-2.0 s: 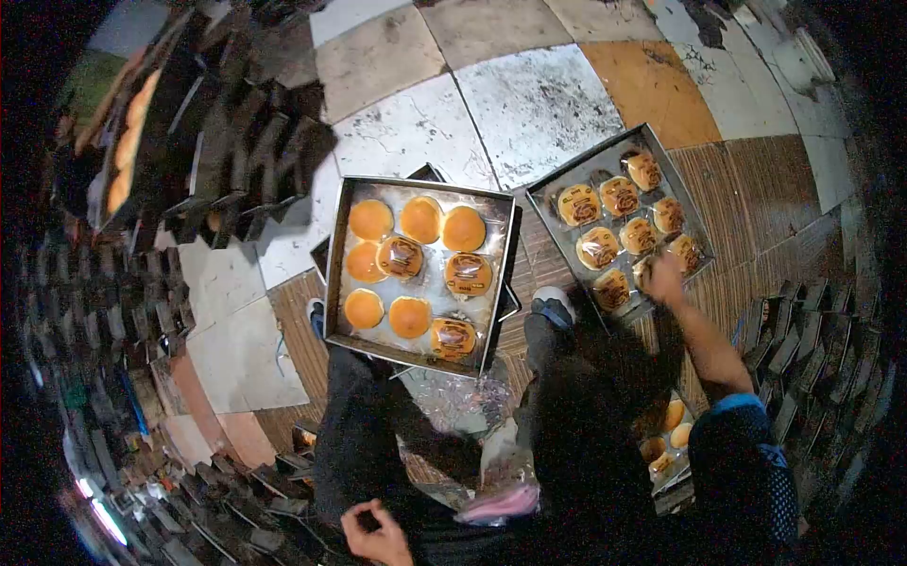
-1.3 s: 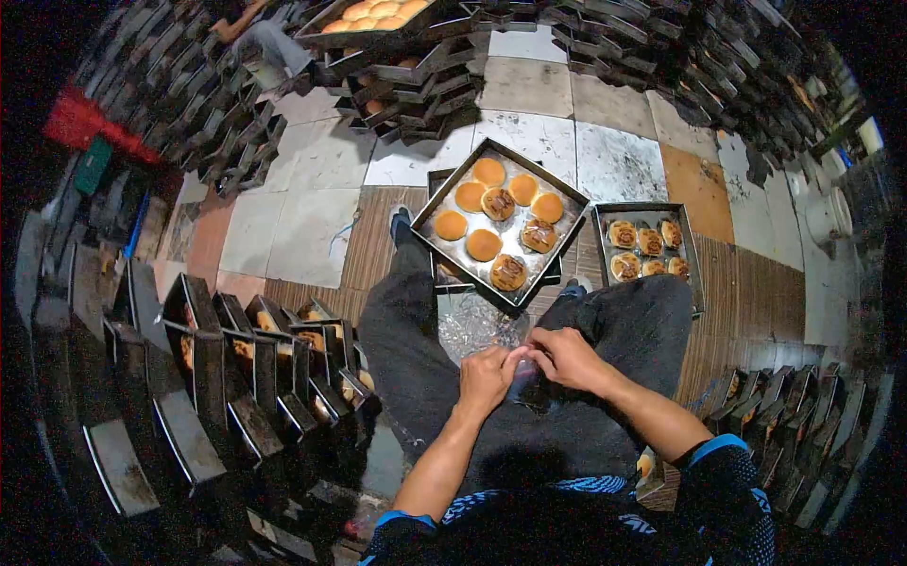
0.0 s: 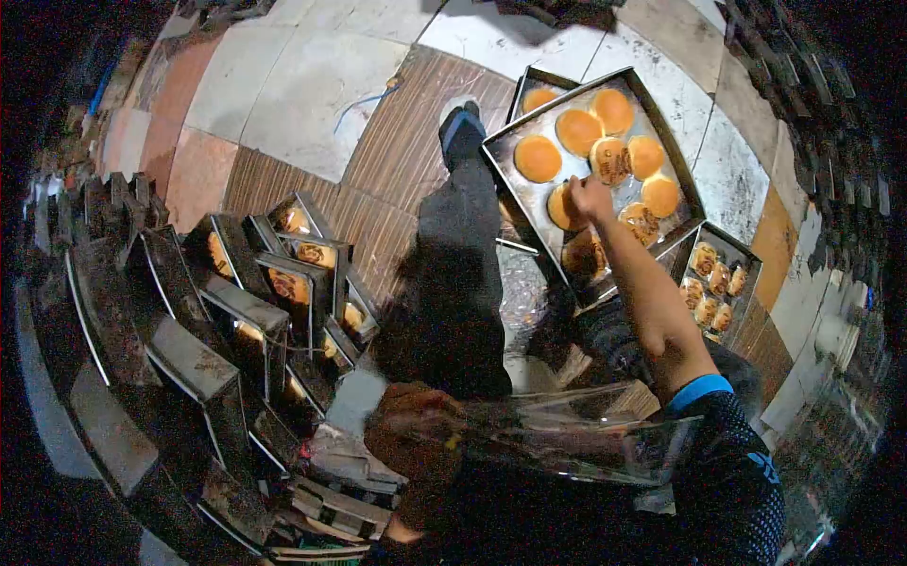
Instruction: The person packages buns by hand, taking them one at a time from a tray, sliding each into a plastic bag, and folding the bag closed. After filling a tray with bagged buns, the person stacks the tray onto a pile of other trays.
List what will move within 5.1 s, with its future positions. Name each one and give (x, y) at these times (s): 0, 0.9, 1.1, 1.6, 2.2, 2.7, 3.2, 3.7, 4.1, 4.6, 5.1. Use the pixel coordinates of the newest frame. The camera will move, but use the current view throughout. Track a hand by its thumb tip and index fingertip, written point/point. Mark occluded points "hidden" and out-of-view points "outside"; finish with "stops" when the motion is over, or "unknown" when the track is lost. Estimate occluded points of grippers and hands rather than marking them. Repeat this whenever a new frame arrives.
round golden bun: (565, 207) (551, 497) (540, 559) (470, 429) (528, 441) (466, 382) (479, 368) (451, 375) (563, 205) stops
clear printed plastic bag: (567, 436) (424, 299) (442, 386) (454, 319) (517, 367) (462, 353) (478, 354) (450, 368) (563, 205) stops
clear printed plastic bag: hidden hidden hidden hidden hidden hidden hidden hidden hidden (618, 475) (521, 394)
left hand: (432, 402)/(435, 393) outside unknown
right hand: (567, 181)/(581, 187) outside outside outside outside (560, 536)/(569, 534) (564, 489)/(562, 488) (506, 533)/(508, 499) (631, 287)/(633, 283) (659, 481)/(662, 476) (605, 265)/(600, 252)

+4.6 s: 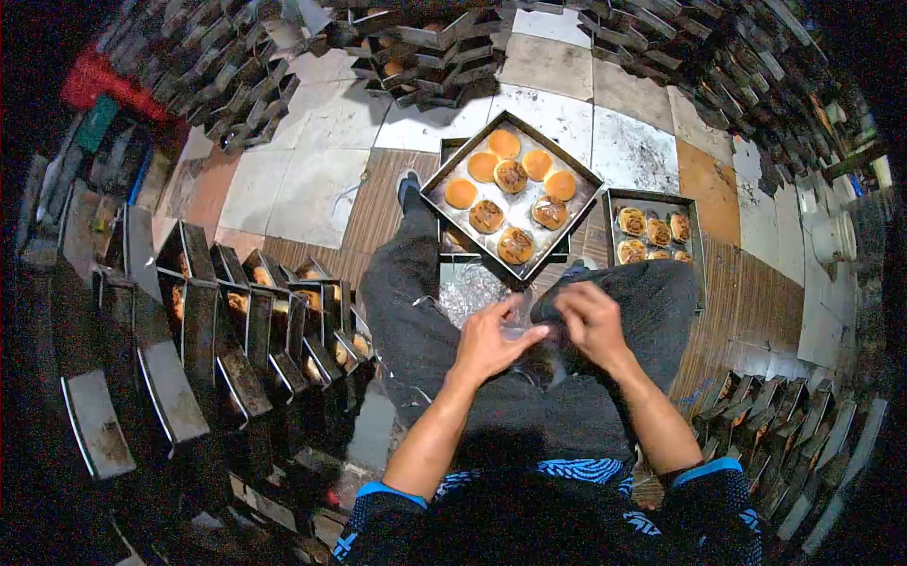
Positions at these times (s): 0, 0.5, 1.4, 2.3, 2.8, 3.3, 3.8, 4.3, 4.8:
round golden bun: (461, 192) (461, 192) (494, 267) (414, 293) (447, 304) (439, 335) (432, 296) (428, 357) (466, 190)
clear printed plastic bag: (530, 318) (449, 303) (444, 282) (413, 289) (441, 297) (445, 333) (438, 296) (430, 357) (466, 190)
left hand: (530, 326)/(522, 317) (373, 272)/(373, 277) (399, 256)/(399, 257) (360, 346)/(394, 290) (394, 334)/(434, 300) (380, 367)/(368, 359) (365, 318)/(366, 319) (363, 362)/(368, 363) (423, 311)/(421, 309)
right hand: (565, 306)/(563, 299) (465, 199)/(467, 199) (509, 250)/(502, 239) (493, 443)/(484, 432) (491, 361)/(491, 338) (465, 320)/(465, 312) (424, 261)/(437, 271) (438, 338)/(425, 316) (484, 200)/(497, 198)

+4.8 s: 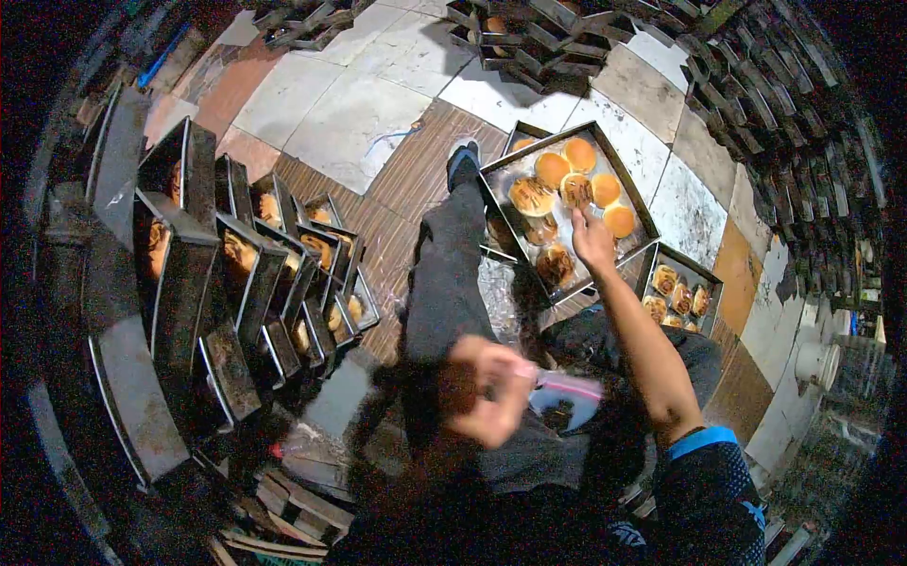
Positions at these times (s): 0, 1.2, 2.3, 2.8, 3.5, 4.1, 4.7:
round golden bun: (619, 219) (619, 219) (571, 328) (463, 320) (494, 378) (507, 405) (471, 333)
clear printed plastic bag: hidden (458, 359) (473, 277) (414, 284) (438, 333) (489, 379) (469, 329)
left hand: (509, 365)/(503, 357) (450, 271)/(451, 276) (515, 315)/(519, 289) (490, 424)/(550, 343) (533, 424)/(558, 384) (497, 457)/(478, 435) (453, 360)/(452, 358)
right hand: (565, 220)/(574, 220) (624, 235)/(624, 245) (608, 399)/(615, 352) (549, 508)/(549, 498) (612, 489)/(632, 479) (631, 438)/(630, 426) (521, 349)/(531, 347)

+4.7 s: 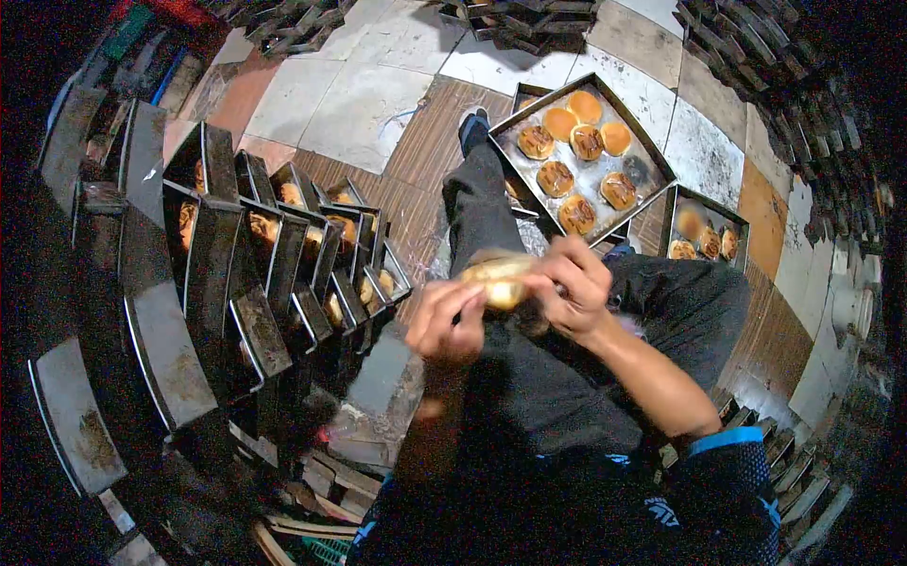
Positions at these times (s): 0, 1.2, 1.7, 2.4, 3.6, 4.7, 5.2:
round golden bun: (496, 283) (644, 168) stops
round golden bun: (615, 137) (615, 137) (615, 137) (615, 137) (600, 292) (514, 249) (549, 326)
clear printed plastic bag: (496, 283) (644, 168) stops
clear printed plastic bag: hidden hidden (580, 330) (500, 327) (475, 236) (483, 238) (523, 300)
left hand: (465, 287)/(464, 284) (481, 268)/(483, 273) (614, 321)/(604, 310) (426, 238)/(438, 243) (480, 271)/(490, 231) (509, 297)/(560, 242) (529, 346)/(521, 302)
right hand: (529, 267)/(540, 265) (666, 184)/(673, 190) (636, 322)/(635, 315) (583, 147)/(591, 142) (650, 368)/(649, 320) (578, 473)/(579, 457) (630, 362)/(637, 348)

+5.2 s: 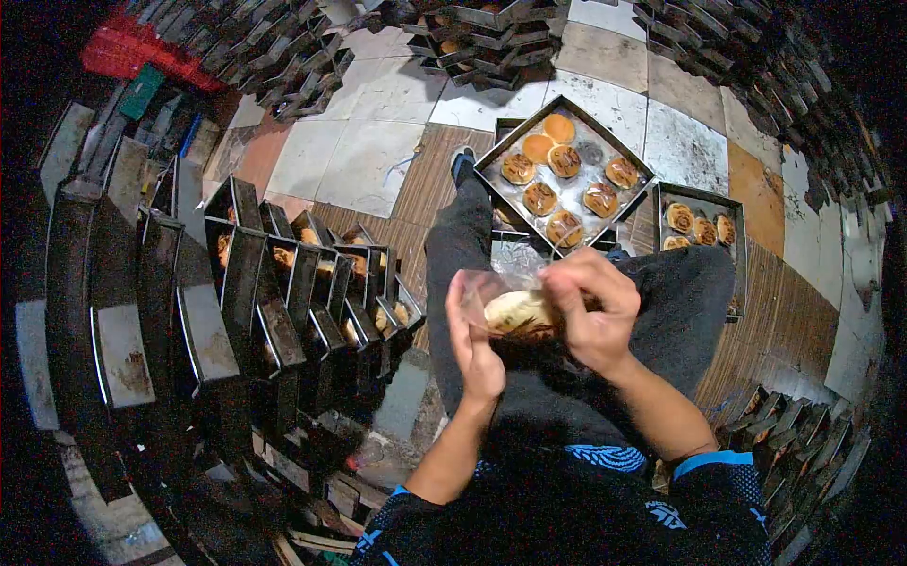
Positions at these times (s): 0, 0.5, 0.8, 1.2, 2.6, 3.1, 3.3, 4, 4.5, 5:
round golden bun: (519, 314) (469, 285) (470, 259) (472, 335) (594, 147) stops
round golden bun: (558, 129) (558, 129) (558, 129) (558, 129) (558, 129) (558, 129) (553, 129) (586, 123) (495, 261) (459, 265)
clear printed plastic bag: (510, 306) (477, 293) (470, 261) (481, 340) (594, 147) stops
clear printed plastic bag: hidden hidden hidden hidden (591, 267) (504, 250) (493, 243) (494, 223) (423, 229) (460, 257)
left hand: (470, 309)/(471, 282) (417, 301)/(412, 294) (406, 258)/(409, 261) (427, 344)/(427, 346) (538, 266)/(538, 258) (402, 228)/(425, 239) (422, 260)/(425, 263) (428, 211)/(431, 217) (407, 255)/(460, 208) (439, 339)/(445, 231)
right hand: (537, 298)/(540, 285) (498, 272)/(499, 265) (475, 207)/(482, 219) (526, 297)/(531, 308) (639, 226)/(634, 217) (540, 168)/(545, 151) (553, 123)/(559, 117) (597, 103)/(584, 111) (535, 316)/(514, 265) (509, 357)/(462, 327)

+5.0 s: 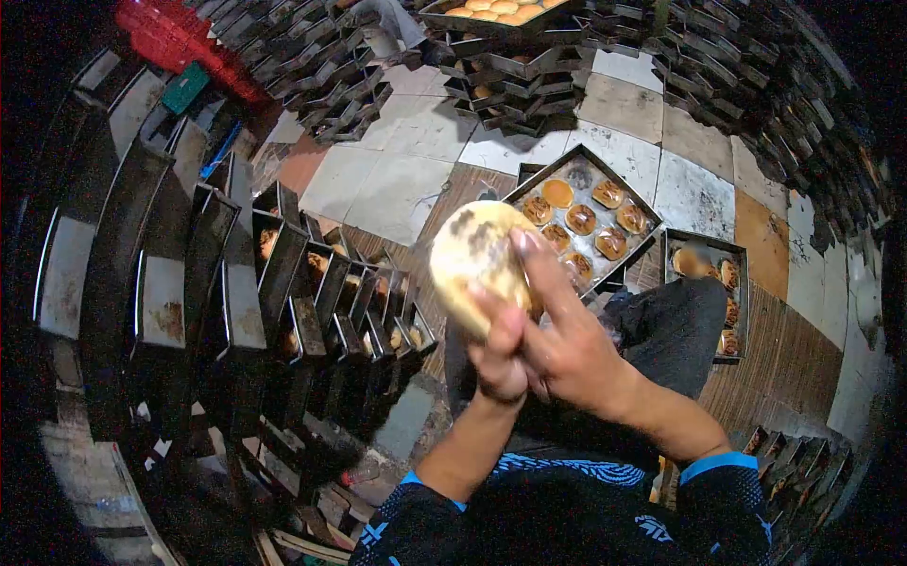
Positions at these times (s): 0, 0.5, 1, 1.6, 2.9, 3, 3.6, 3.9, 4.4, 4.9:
round golden bun: (482, 265) (487, 267) (529, 325) (503, 322) (477, 333) (486, 317) (583, 174) stops
clear printed plastic bag: (482, 265) (485, 280) (524, 325) (511, 327) (478, 336) (487, 319) (583, 174) stops
clear printed plastic bag: hidden hidden hidden hidden hidden hidden hidden (583, 331) (500, 238) (509, 236)
left hand: (464, 307)/(474, 235) (447, 261)/(483, 237) (484, 310)/(483, 286) (446, 297)/(442, 293) (429, 308)/(433, 312) (420, 288)/(427, 288) (566, 306)/(560, 299) (579, 319)/(572, 310) (452, 252)/(453, 257) (452, 245)/(457, 244)
right hand: (516, 335)/(482, 300) (515, 387)/(521, 377) (549, 286)/(552, 279) (522, 266)/(523, 258) (488, 318)/(478, 281) (489, 301)/(484, 268) (583, 267)/(585, 270) (600, 312)/(599, 307) (552, 202)/(550, 206) (543, 186)/(548, 183)

